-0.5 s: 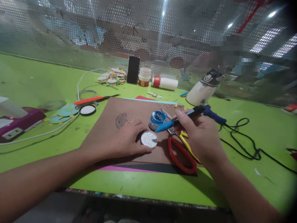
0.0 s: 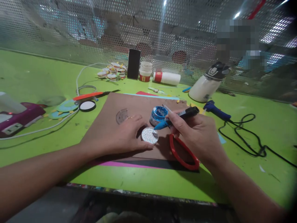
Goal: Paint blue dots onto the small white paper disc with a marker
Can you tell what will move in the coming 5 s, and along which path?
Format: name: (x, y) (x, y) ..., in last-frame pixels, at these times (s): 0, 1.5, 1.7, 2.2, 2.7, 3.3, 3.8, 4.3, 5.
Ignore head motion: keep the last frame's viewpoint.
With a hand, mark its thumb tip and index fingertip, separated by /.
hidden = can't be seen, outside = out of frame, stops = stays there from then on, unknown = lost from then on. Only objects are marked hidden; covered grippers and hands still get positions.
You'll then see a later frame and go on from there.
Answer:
black marker with blue tip: (177, 118) (169, 121) (169, 122) (171, 121) (173, 120) (170, 121) (169, 121) (169, 121) (172, 120)
right hand: (169, 114)/(173, 131) (162, 121)/(167, 136) (162, 121)/(165, 134) (162, 119)/(163, 125) (164, 118)/(166, 129) (162, 121)/(162, 126) (161, 121)/(161, 126) (160, 120)/(162, 125) (162, 118)/(163, 122)

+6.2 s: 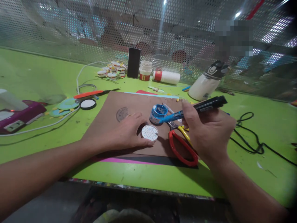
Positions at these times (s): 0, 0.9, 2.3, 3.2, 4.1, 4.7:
black marker with blue tip: (194, 110) (193, 103) (166, 102) (186, 80) (177, 79) (177, 79)
small blue paint jar: (158, 114) (158, 114) (158, 114) (173, 91) (170, 86) (170, 86)
left hand: (154, 143)/(147, 130) (152, 142)/(154, 123) unknown
right hand: (180, 103)/(183, 119) (187, 97)/(187, 103) (168, 107)/(169, 107) (171, 90)/(175, 89) (179, 77)/(181, 75) (192, 111)/(188, 120)

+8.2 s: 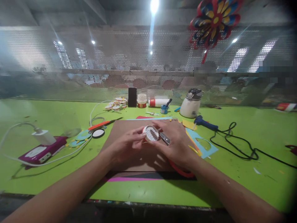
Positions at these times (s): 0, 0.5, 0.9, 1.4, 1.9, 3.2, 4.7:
small white dotted paper disc: (151, 133) (144, 130) (141, 128) (138, 125) (136, 124) (102, 105) (127, 116)
left hand: (148, 135)/(156, 127) (139, 124)/(147, 122) (135, 123)/(144, 121) (132, 121)/(141, 117) (130, 118)/(138, 117) (95, 99)/(97, 100) (127, 112)/(127, 112)
right hand: (151, 140)/(150, 122) (158, 130)/(157, 123) (166, 128)/(164, 129) (176, 124)/(179, 126) (171, 127)/(173, 128) (202, 113)/(201, 114) (181, 118)/(180, 118)

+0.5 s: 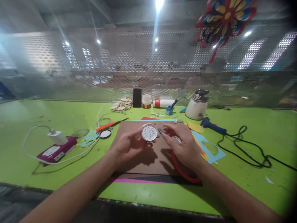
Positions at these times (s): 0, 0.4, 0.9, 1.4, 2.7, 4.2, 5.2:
small white dotted paper disc: (149, 133) (146, 130) (143, 127) (141, 126) (108, 107) (132, 118) (141, 127)
left hand: (145, 128)/(153, 126) (141, 126)/(150, 124) (138, 124)/(147, 120) (136, 121)/(144, 121) (103, 103)/(105, 104) (134, 115)/(133, 115) (139, 122)/(140, 121)
right hand: (164, 135)/(163, 127) (171, 131)/(169, 132) (182, 127)/(185, 128) (176, 129)/(178, 130) (209, 115)/(209, 116) (187, 121)/(186, 120) (183, 122)/(183, 123)

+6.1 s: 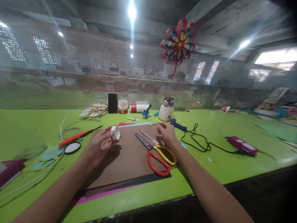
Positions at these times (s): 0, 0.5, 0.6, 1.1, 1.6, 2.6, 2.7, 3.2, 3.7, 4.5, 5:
small white dotted paper disc: (116, 133) (125, 142) (129, 148) (124, 139) (117, 130) (112, 128) (113, 128) (112, 130) (102, 123) (101, 121) (98, 121)
scissors with red and yellow handles: (154, 151) (154, 151) (154, 151) (154, 151) (153, 152) (133, 131) (135, 131) (139, 136) (134, 146) (128, 155) (128, 156)
left hand: (116, 133)/(115, 128) (126, 144)/(128, 138) (130, 151)/(133, 143) (126, 141)/(127, 136) (120, 137)/(117, 124) (108, 126)/(108, 118) (109, 128)/(109, 118) (104, 127)/(112, 119) (95, 122)/(98, 117) (94, 121)/(99, 112) (94, 124)/(98, 113)
right hand: (156, 124)/(156, 125) (156, 123)/(157, 126) (156, 123)/(157, 126) (152, 132)/(152, 135) (163, 162)/(151, 144) (128, 139)/(129, 141) (129, 140)/(128, 144) (136, 142)/(135, 141) (127, 149)/(129, 153) (121, 158)/(121, 159) (121, 161)/(123, 158)

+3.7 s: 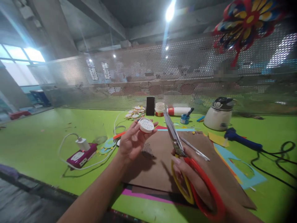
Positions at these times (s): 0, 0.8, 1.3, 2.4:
scissors with red and yellow handles: (181, 157) (175, 166) stops
right hand: (172, 158)/(173, 163) (167, 167)/(163, 166) (166, 170)/(165, 165) (167, 172)/(166, 164)

